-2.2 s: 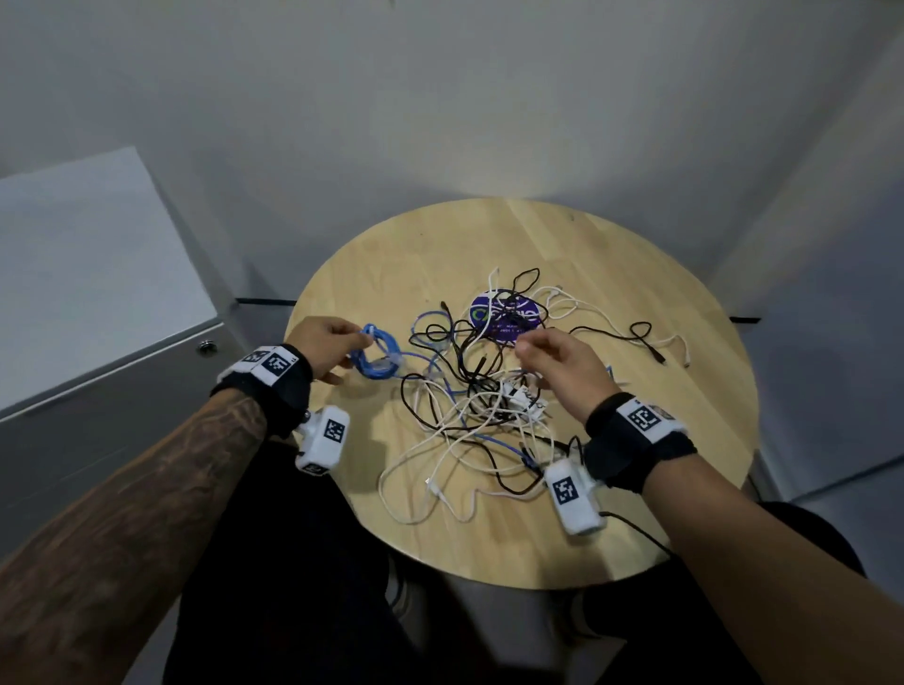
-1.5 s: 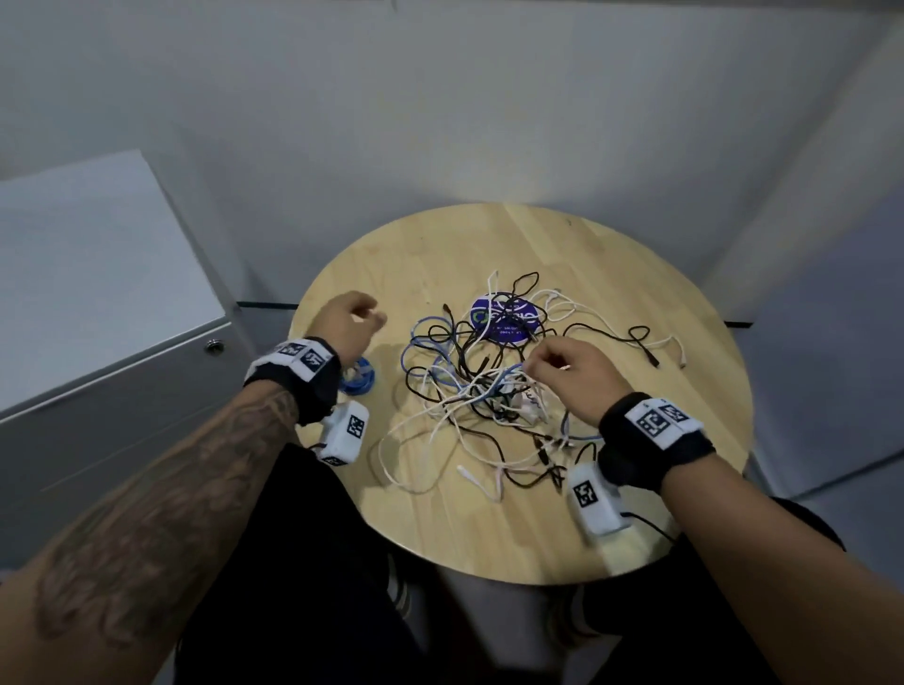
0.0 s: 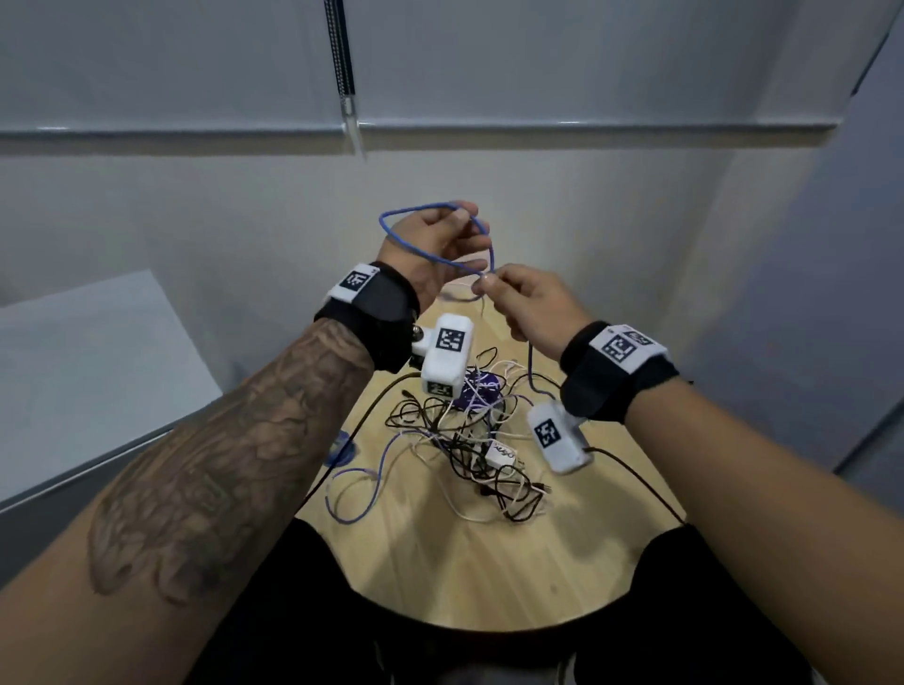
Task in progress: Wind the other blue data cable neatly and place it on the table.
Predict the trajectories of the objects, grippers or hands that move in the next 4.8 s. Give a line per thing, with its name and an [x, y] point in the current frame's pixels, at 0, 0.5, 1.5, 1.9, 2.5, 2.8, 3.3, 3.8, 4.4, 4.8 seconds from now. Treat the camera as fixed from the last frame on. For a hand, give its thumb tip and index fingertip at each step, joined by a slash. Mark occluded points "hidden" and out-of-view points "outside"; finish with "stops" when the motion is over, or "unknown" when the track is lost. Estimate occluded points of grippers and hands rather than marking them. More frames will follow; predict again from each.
blue data cable: [441, 247] [483, 248] [445, 275] [418, 280] [477, 293] [442, 241] [413, 219] [449, 252] [478, 299] [484, 339]
left hand: [461, 214]/[472, 212] [534, 301]/[526, 309] [457, 252]/[465, 269] [383, 213]/[394, 228] [514, 338]/[505, 318] [463, 250]/[476, 268] [422, 204]/[439, 220] [425, 236]/[446, 251] [473, 300]/[437, 327] [492, 346]/[463, 354]
right hand: [482, 278]/[478, 295] [520, 238]/[501, 234] [483, 300]/[482, 293] [482, 393]/[489, 349] [479, 269]/[479, 254] [515, 258]/[538, 241] [520, 300]/[507, 308] [573, 189]/[564, 183] [586, 267]/[582, 282] [563, 321]/[547, 295]

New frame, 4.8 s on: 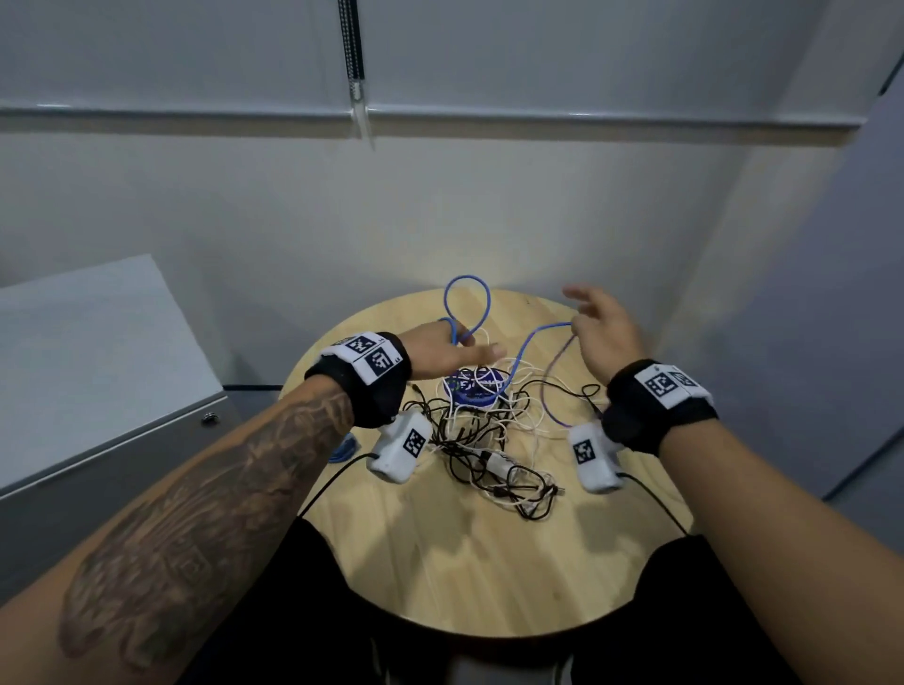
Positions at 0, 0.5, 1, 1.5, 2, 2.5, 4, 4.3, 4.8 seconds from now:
blue data cable: [494, 339] [456, 303] [488, 301] [481, 296] [450, 342] [425, 355] [454, 422] [477, 410] [438, 408]
left hand: [503, 346]/[471, 353] [462, 271]/[487, 337] [456, 284]/[460, 309] [456, 292]/[483, 301] [435, 292]/[452, 289] [370, 295]/[377, 286] [450, 403]/[463, 405] [473, 411]/[482, 430] [414, 369]/[428, 362]
right hand: [576, 322]/[560, 294] [463, 325]/[471, 340] [520, 312]/[500, 259] [501, 271]/[498, 274] [450, 392]/[440, 385] [461, 398]/[458, 409] [472, 443]/[486, 455] [484, 395]/[484, 396] [463, 464]/[461, 484]

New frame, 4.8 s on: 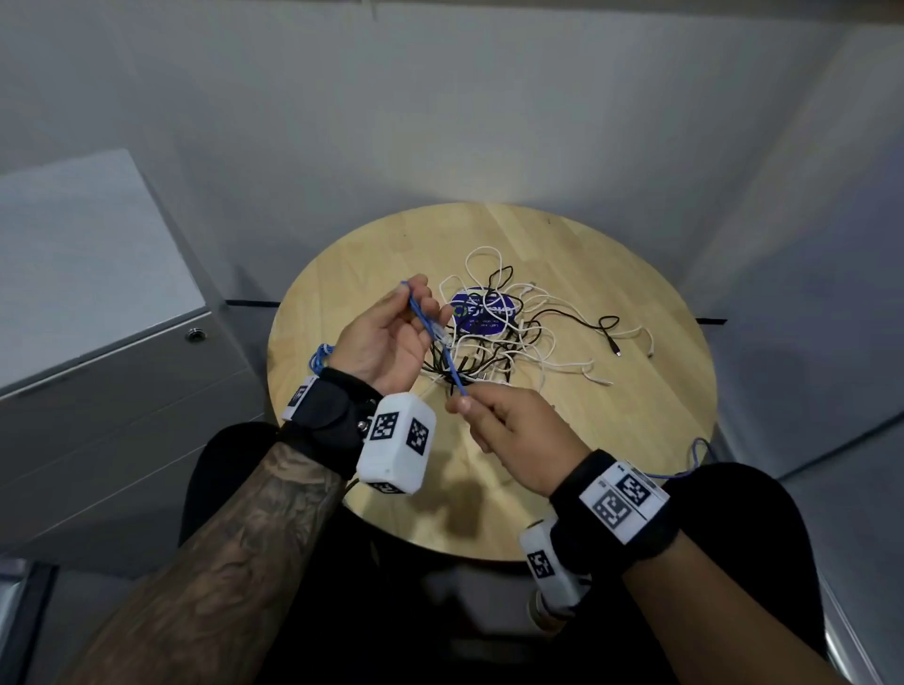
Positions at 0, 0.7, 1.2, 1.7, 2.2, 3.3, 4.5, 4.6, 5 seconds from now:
blue data cable: [435, 336] [477, 342] [434, 345] [477, 332] [426, 335] [430, 326] [412, 323] [441, 332] [457, 359]
left hand: [411, 291]/[426, 283] [463, 332]/[479, 345] [413, 295]/[434, 297] [466, 334]/[486, 356] [413, 296]/[432, 297] [401, 275]/[421, 276] [398, 282]/[416, 287] [439, 314]/[453, 325] [459, 314]/[439, 350]
right hand: [460, 398]/[457, 418] [496, 325]/[485, 335] [456, 405]/[467, 420] [503, 304]/[495, 313] [441, 417]/[450, 434] [467, 385]/[472, 399] [440, 395]/[448, 411] [453, 382]/[460, 393] [483, 339]/[461, 329]

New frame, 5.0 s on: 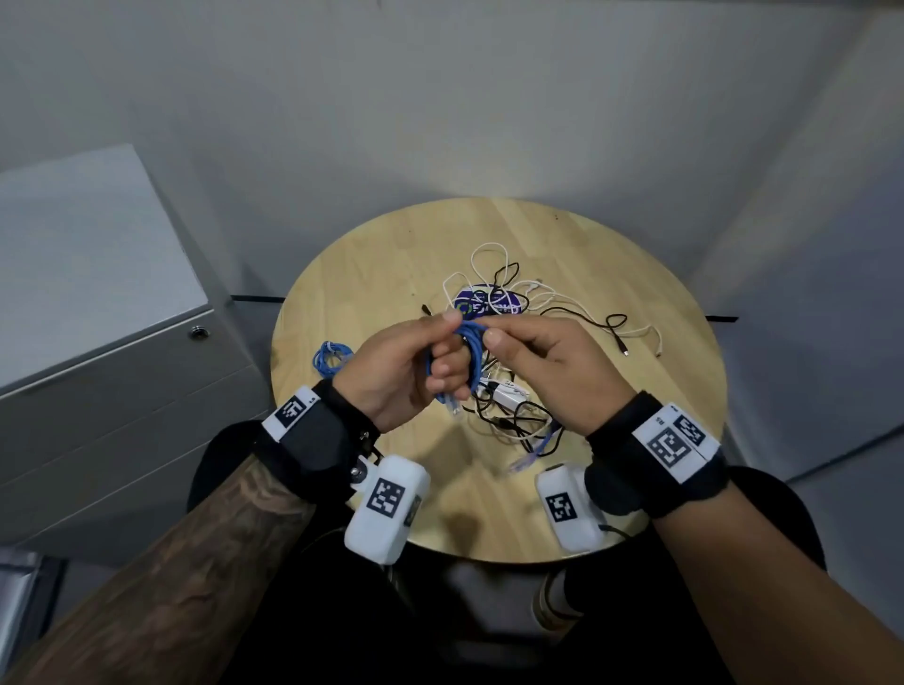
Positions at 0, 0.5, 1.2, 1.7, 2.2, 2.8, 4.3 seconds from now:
blue data cable: [460, 360] [473, 364] [432, 326] [457, 325] [462, 310] [464, 334] [435, 307]
left hand: [463, 314]/[442, 351] [469, 321]/[474, 357] [404, 293]/[411, 318] [428, 289]/[432, 310] [432, 283]/[453, 316] [479, 324]/[466, 330] [419, 279]/[426, 297]
right hand: [487, 340]/[465, 329] [489, 358]/[495, 354] [508, 351]/[509, 349] [501, 311]/[505, 285] [440, 306]/[465, 285] [483, 274]/[477, 275] [516, 271]/[508, 266]

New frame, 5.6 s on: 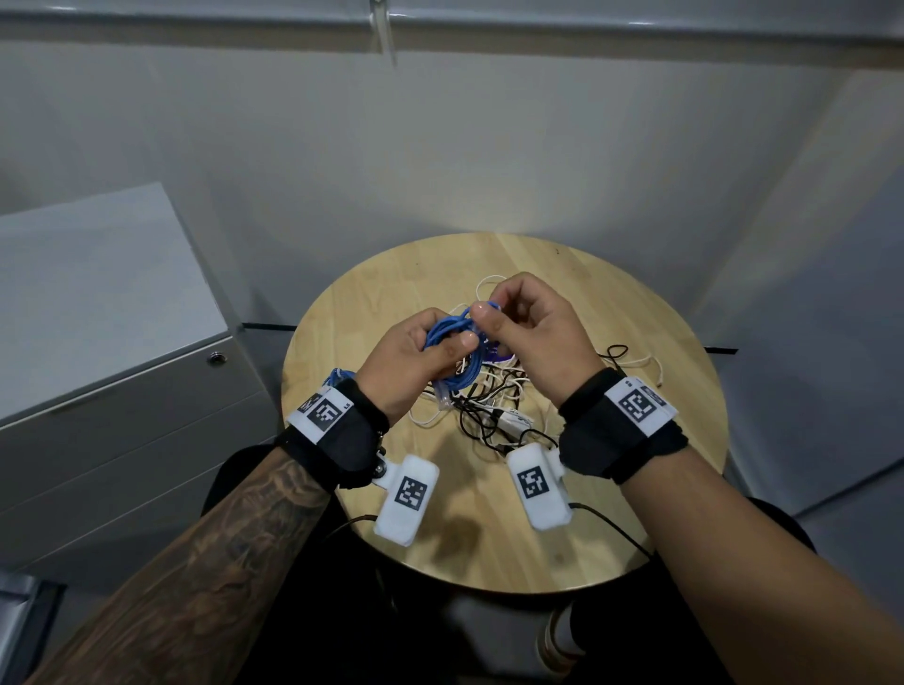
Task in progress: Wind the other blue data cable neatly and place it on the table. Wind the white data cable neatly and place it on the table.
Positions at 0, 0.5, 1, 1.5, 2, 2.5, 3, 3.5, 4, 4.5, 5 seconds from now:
blue data cable: [455, 350] [455, 346] [478, 338] [476, 329] [483, 334] [466, 331] [452, 337] [456, 340] [443, 354] [367, 328] [350, 347]
left hand: [472, 340]/[457, 344] [472, 309]/[452, 335] [465, 317]/[477, 326] [465, 304]/[483, 310] [473, 311]/[487, 311] [470, 310]/[483, 290] [461, 288]/[459, 304] [458, 322]/[460, 283] [438, 335]/[438, 326] [360, 316]/[359, 318] [342, 345]/[332, 344]
right hand: [476, 310]/[495, 314] [476, 305]/[461, 310] [541, 238]/[530, 255] [526, 287]/[525, 265] [470, 331]/[484, 313] [465, 341]/[464, 303] [470, 345]/[456, 321] [477, 352]/[468, 332] [465, 364]/[456, 341] [500, 412]/[502, 397] [512, 433]/[513, 416]

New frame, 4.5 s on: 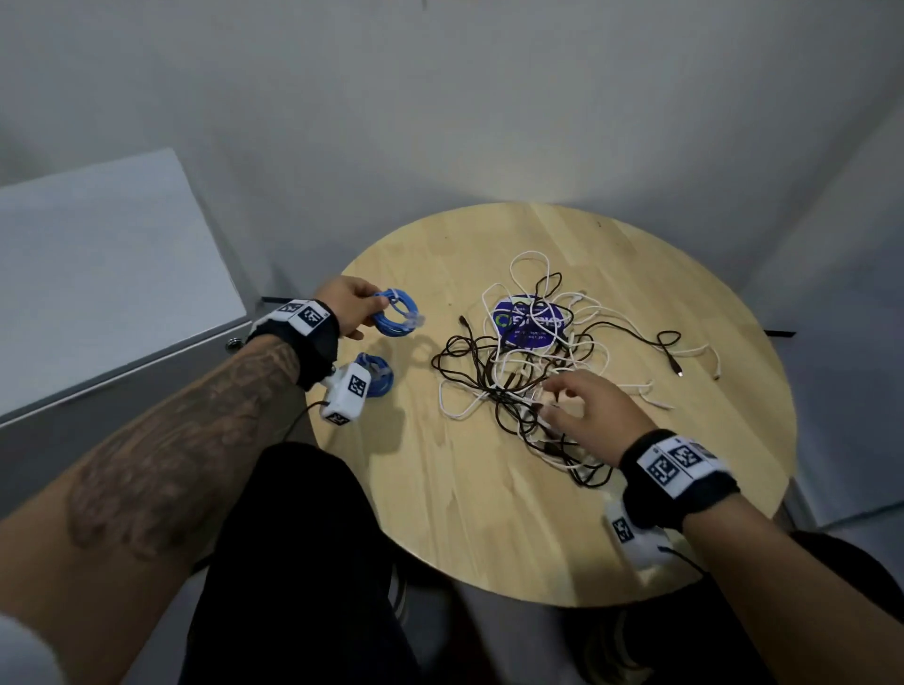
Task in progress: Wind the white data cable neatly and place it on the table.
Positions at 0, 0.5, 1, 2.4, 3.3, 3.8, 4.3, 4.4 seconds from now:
blue data cable: [395, 312] [375, 332] hidden [367, 331] stops
white USB data cable: [565, 363] [565, 363] [565, 363] [583, 328] [546, 264] [498, 172] [621, 151] [622, 154]
left hand: [387, 298]/[385, 300] [366, 327]/[356, 326] [482, 312]/[471, 317] [543, 362]/[540, 356] [560, 209]/[550, 262] [386, 56]/[411, 104] [632, 271]/[637, 274] [620, 249]/[625, 263]
right hand: [542, 409]/[544, 391] [552, 429]/[553, 409] [556, 426]/[558, 405] [609, 317]/[601, 319] [549, 241]/[550, 230] [578, 306]/[577, 326] [622, 97]/[588, 147] [628, 107]/[579, 151]

